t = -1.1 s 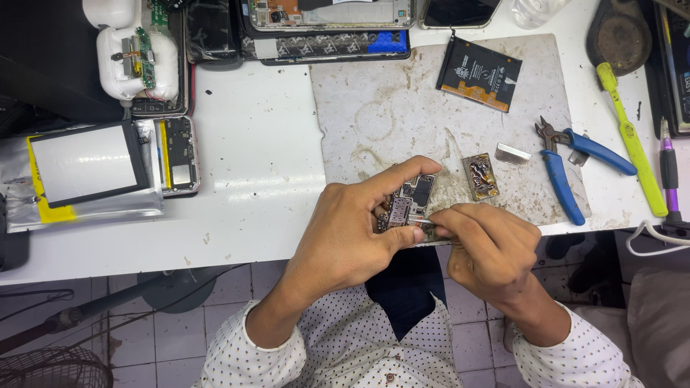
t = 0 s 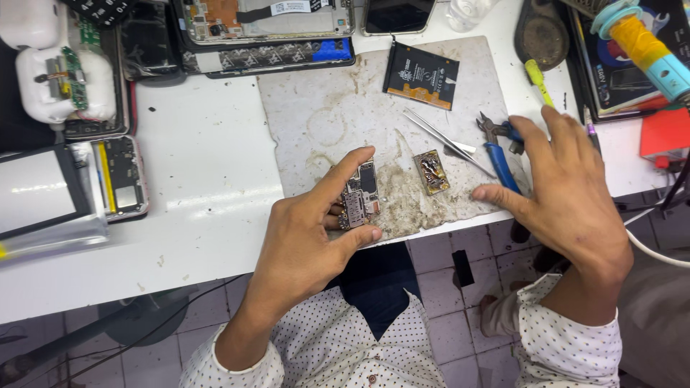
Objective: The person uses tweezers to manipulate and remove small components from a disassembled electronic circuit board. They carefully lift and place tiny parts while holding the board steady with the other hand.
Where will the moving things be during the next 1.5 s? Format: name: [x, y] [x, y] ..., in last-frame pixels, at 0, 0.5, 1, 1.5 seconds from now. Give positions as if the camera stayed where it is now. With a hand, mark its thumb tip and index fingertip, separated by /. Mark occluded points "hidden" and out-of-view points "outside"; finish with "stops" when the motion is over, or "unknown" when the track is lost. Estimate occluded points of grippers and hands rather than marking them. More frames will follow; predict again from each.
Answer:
blue-handled cutting pliers: [501, 145] [538, 132] [416, 212] [411, 198]
left hand: [382, 232]/[370, 146] [371, 227]/[371, 152] [364, 232]/[366, 155] [367, 237]/[362, 158]
right hand: [474, 184]/[518, 113] [517, 166]/[549, 117] [444, 197]/[433, 180] [429, 202]/[404, 175]

